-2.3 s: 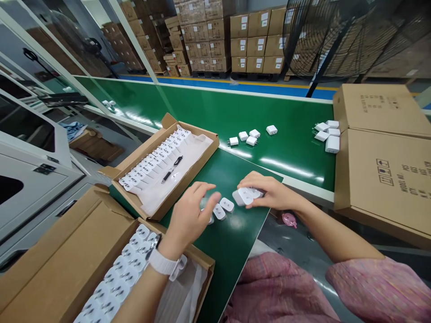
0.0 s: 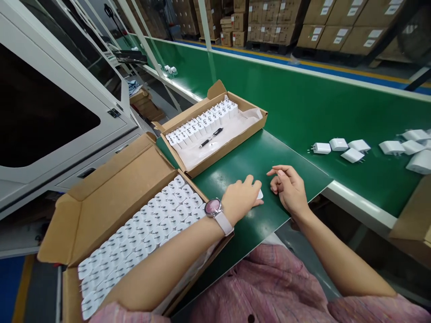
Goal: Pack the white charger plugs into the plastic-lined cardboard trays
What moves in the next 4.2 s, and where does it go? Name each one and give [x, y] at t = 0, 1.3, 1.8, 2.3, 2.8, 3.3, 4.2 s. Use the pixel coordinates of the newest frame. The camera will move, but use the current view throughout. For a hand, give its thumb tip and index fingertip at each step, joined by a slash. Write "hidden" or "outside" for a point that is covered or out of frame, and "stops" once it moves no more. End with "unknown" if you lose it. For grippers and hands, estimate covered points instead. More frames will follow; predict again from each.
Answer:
group of four white charger plugs: [343, 148] [356, 154] [354, 160] [352, 151] [265, 168] [260, 176] [253, 170]
left hand: [262, 205]/[257, 187] [251, 241]/[250, 216] [242, 221]/[246, 208] [237, 218]/[243, 208] [250, 202]/[262, 179] [251, 189]/[259, 170] [240, 195]/[251, 186]
right hand: [279, 171]/[274, 169] [337, 159]/[361, 148] [337, 160]/[356, 154] [338, 141]/[343, 140] [272, 187]/[267, 157] [280, 183]/[277, 171] [275, 167]/[271, 156]

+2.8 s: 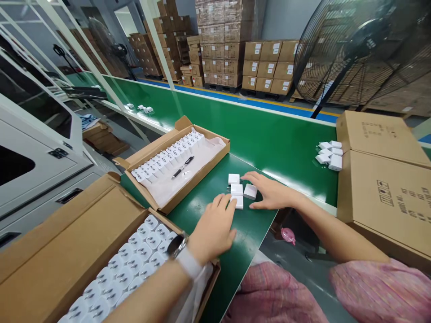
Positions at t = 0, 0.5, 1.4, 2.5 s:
group of four white charger plugs: [239, 191] [236, 200] [229, 195] hidden
left hand: [233, 229]/[238, 203] [231, 214]/[235, 193] [222, 223]/[231, 211] unknown
right hand: [249, 207]/[239, 180] [255, 202]/[250, 192] [247, 188]/[242, 179] [249, 193]/[244, 175]

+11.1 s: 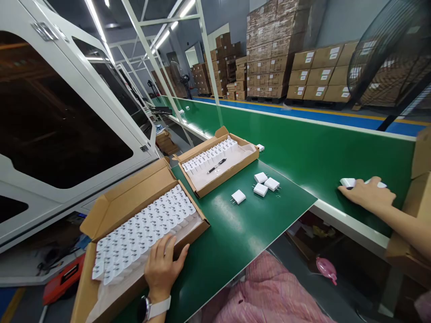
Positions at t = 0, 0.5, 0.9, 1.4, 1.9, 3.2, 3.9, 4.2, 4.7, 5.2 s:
white charger plug: [238, 196] [239, 195] [228, 222] [228, 225] [237, 231] [229, 231] [196, 256] [178, 269] [140, 299] [85, 306]
white charger plug: [348, 183] [297, 179] [238, 207] [232, 212] [241, 216] [234, 223] hidden hidden hidden hidden
white charger plug: [378, 185] [309, 169] [286, 182] [257, 197] [248, 211] [241, 218] [240, 235] [222, 258] [204, 271] [204, 271]
white charger plug: hidden hidden hidden [245, 190] [245, 190] [248, 214] [245, 233] [228, 253] [212, 263] [212, 263]
white charger plug: [261, 189] [261, 189] [261, 189] [261, 189] [261, 189] [256, 213] [253, 232] [236, 250] [221, 257] [220, 258]
left hand: [185, 244]/[178, 239] [241, 200]/[239, 191] [230, 227]/[227, 216] [230, 225]/[223, 210] [243, 230]/[239, 214] [238, 231]/[233, 213] [247, 244]/[232, 236] [232, 271]/[217, 248] [144, 303]/[137, 282] [95, 302]/[97, 287]
right hand: [339, 181]/[358, 184] [293, 187]/[300, 177] [242, 215]/[242, 206] [243, 220]/[227, 206] [255, 221]/[245, 210] [250, 224]/[242, 210] [247, 244]/[239, 230] [231, 260]/[219, 249] [223, 271]/[210, 256] [221, 269]/[210, 256]

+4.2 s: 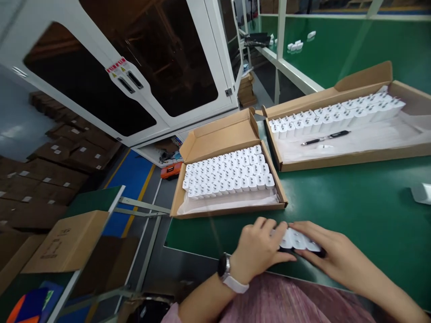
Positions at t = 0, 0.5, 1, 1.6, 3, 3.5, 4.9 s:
white charger plug: [240, 216] [207, 216] [175, 194] [213, 217] hidden hidden hidden
white charger plug: [287, 239] [261, 234] [261, 234] [261, 234] hidden hidden hidden
white charger plug: [299, 240] [273, 234] [273, 234] [273, 234] hidden hidden hidden
white charger plug: [312, 245] [287, 238] [286, 238] [285, 229] hidden hidden hidden
white charger plug: [423, 193] [423, 193] [423, 193] [423, 193] [423, 193] [363, 191] [360, 216]
white charger plug: outside outside outside outside outside [357, 197] [349, 213]
left hand: [300, 262]/[285, 227] [211, 224]/[209, 207] [181, 197]/[182, 188] [220, 227]/[223, 206] [271, 187]/[261, 164] [349, 219]/[346, 187] [348, 222]/[361, 203]
right hand: [300, 249]/[288, 229] [286, 251]/[274, 228] [284, 248]/[273, 228] [289, 236]/[280, 217] [361, 212]/[366, 196] [364, 209]/[357, 186] outside

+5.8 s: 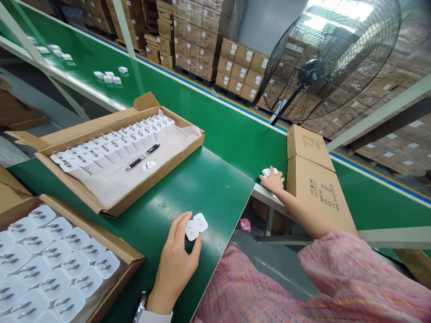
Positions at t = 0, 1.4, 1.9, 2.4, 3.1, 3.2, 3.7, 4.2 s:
white charger plug: [200, 223] [202, 231] stops
white charger plug: [192, 231] [195, 243] [195, 243] [195, 243] [189, 241] [188, 241] [184, 241] [184, 241]
white charger plug: [267, 172] [186, 215] [189, 213] [173, 249] [177, 248] [175, 254] stops
white charger plug: [274, 171] [215, 202] [215, 202] [215, 201] [225, 201] [228, 200] [213, 219] [201, 222]
white charger plug: hidden hidden [233, 218] [218, 224] [219, 229] [219, 229] [172, 277] [161, 266]
left hand: [198, 233]/[194, 213] [183, 236]/[187, 218] [179, 224]/[187, 206] [176, 260]/[172, 239] [194, 247]/[188, 221] [213, 241]/[213, 220] [175, 279]/[174, 257] [175, 268]/[159, 248]
right hand: [261, 175]/[272, 168] [274, 188]/[277, 183] [238, 218]/[231, 210] [220, 211]/[214, 195] [230, 207]/[220, 200] [233, 207]/[223, 200] [216, 236]/[201, 219] [200, 189]/[188, 182]

